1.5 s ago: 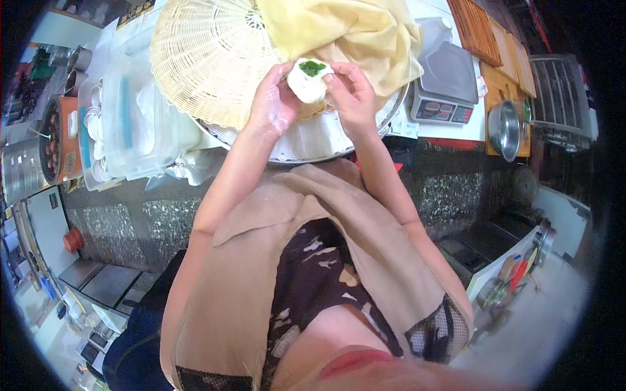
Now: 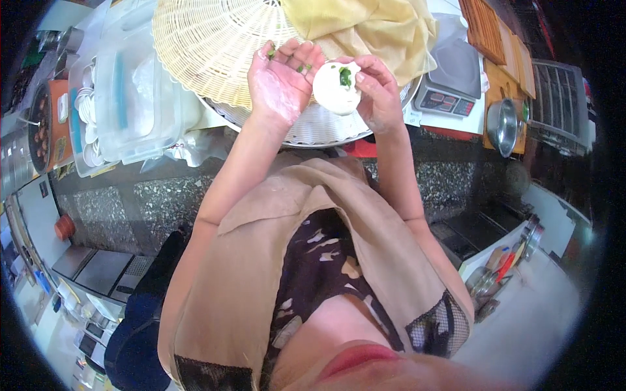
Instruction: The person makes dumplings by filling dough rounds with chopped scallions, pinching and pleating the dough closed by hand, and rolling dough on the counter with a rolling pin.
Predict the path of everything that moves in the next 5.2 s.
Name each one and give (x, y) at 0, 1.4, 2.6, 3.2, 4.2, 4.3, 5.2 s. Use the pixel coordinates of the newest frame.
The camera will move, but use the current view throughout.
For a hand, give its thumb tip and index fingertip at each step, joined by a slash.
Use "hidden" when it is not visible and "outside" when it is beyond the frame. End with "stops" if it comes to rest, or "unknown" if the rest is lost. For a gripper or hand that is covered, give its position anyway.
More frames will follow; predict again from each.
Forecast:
pleated scallion-filled dumpling: (337, 87) (242, 353) (256, 338) (338, 284) (365, 270) (361, 268) (362, 261)
left hand: (266, 46)/(292, 45) (229, 351)/(222, 354) (237, 335)/(247, 330) (326, 264)/(340, 261) (357, 250)/(374, 247) (353, 245)/(371, 243) (358, 238)/(372, 242)
right hand: (360, 75)/(356, 64) (235, 353)/(232, 353) (261, 341)/(256, 342) (349, 292)/(354, 293) (374, 282)/(378, 282) (371, 281)/(376, 282) (371, 274)/(374, 273)

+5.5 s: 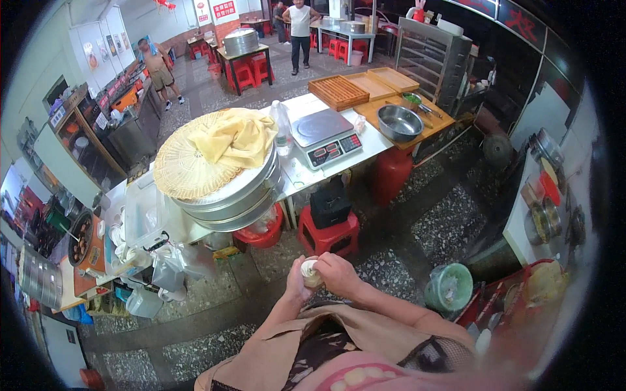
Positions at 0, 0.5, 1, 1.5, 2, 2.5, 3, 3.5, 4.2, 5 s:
pleated scallion-filled dumpling: (311, 273) (302, 262) (297, 216) (299, 238) (310, 248) (315, 257) (316, 271) (312, 276) (310, 292) (270, 338)
left hand: (301, 257)/(317, 256) (277, 255)/(301, 247) (271, 207)/(296, 195) (272, 231)/(296, 218) (286, 235)/(310, 227) (299, 238)/(316, 236) (310, 248)/(326, 250) (291, 261)/(315, 254) (297, 268)/(316, 270) (256, 353)/(257, 332)
right hand: (320, 273)/(316, 266) (316, 260)/(316, 256) (311, 223)/(316, 214) (312, 247)/(315, 235) (324, 254)/(322, 249) (327, 258)/(321, 255) (324, 267)/(316, 263) (319, 278)/(322, 270) (315, 286)/(309, 283) (281, 340)/(280, 335)

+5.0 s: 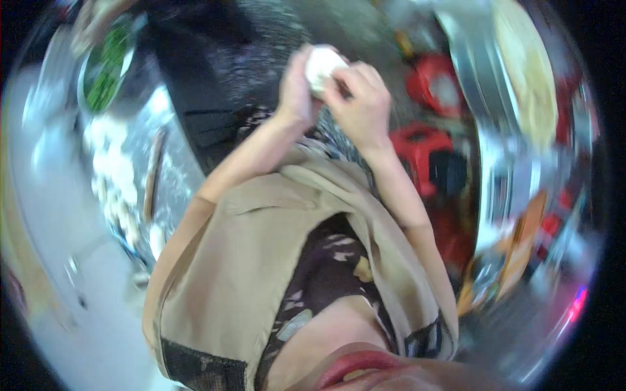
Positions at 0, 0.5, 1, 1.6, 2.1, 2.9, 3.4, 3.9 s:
pleated scallion-filled dumpling: (324, 68) (170, 124) (138, 120) stops
dough round for a scallion dumpling: hidden (134, 190) (134, 190) (110, 201) (74, 174) (112, 101) (108, 80) (104, 92)
long metal slotted spoon: hidden (127, 62) (127, 62) (127, 62) (106, 72) (108, 56) (107, 83) (97, 72)
left hand: (305, 47)/(336, 52) (157, 125)/(166, 109) (149, 191)/(144, 207) (110, 217)/(114, 213) (79, 190)/(70, 183) (102, 109)/(105, 98) (94, 98)/(98, 82) (92, 110)/(95, 90)
right hand: (330, 82)/(338, 81) (161, 134)/(144, 120) (133, 109)/(119, 97) (143, 53)/(132, 67) (114, 72)/(104, 76) (110, 51)/(114, 54) (134, 84)/(126, 86) (130, 71)/(121, 74)

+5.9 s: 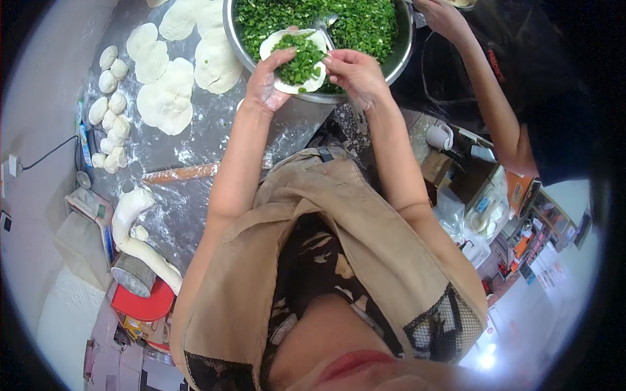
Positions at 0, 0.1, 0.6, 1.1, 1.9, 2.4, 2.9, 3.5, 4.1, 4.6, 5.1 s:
dough round for a scallion dumpling: (294, 61) (295, 61) (290, 61) (287, 61) (296, 60) (298, 63) (303, 64) (304, 58) (303, 62) (303, 58) (309, 64)
left hand: (293, 52)/(298, 31) (295, 55)/(298, 34) (293, 52)/(295, 36) (289, 51)/(292, 42) (299, 44)/(307, 36) (301, 54)/(303, 42) (298, 46)/(306, 43) (309, 44)/(311, 31) (304, 56)/(308, 38) (299, 45)/(302, 34) (308, 56)/(307, 45)
right hand: (325, 57)/(323, 54) (328, 52)/(328, 49) (323, 44)/(325, 38) (319, 47)/(318, 41) (324, 47)/(327, 47) (320, 55)/(324, 50) (325, 55)/(327, 51) (325, 51)/(327, 49) (323, 57)/(324, 50) (331, 59)/(332, 54) (329, 63)/(331, 58)

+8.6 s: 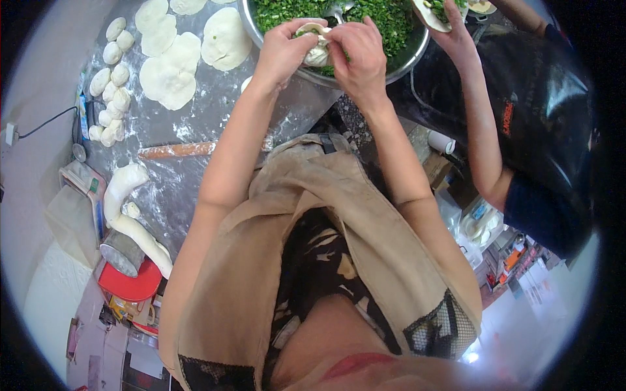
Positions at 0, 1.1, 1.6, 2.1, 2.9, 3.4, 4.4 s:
dough round for a scallion dumpling: (314, 46) (338, 43) (318, 45) (321, 47) (293, 63) (275, 93) (261, 106)
left hand: (317, 37)/(326, 24) (305, 46)/(338, 25) (319, 36)/(323, 20) (304, 27)/(329, 23) (258, 40)/(305, 40) (239, 79)/(273, 65) (221, 100)/(263, 88)
right hand: (333, 41)/(332, 36) (359, 46)/(357, 36) (335, 52)/(337, 41) (334, 47)/(335, 39) (310, 82)/(312, 70) (285, 127)/(282, 128) (251, 162)/(254, 153)

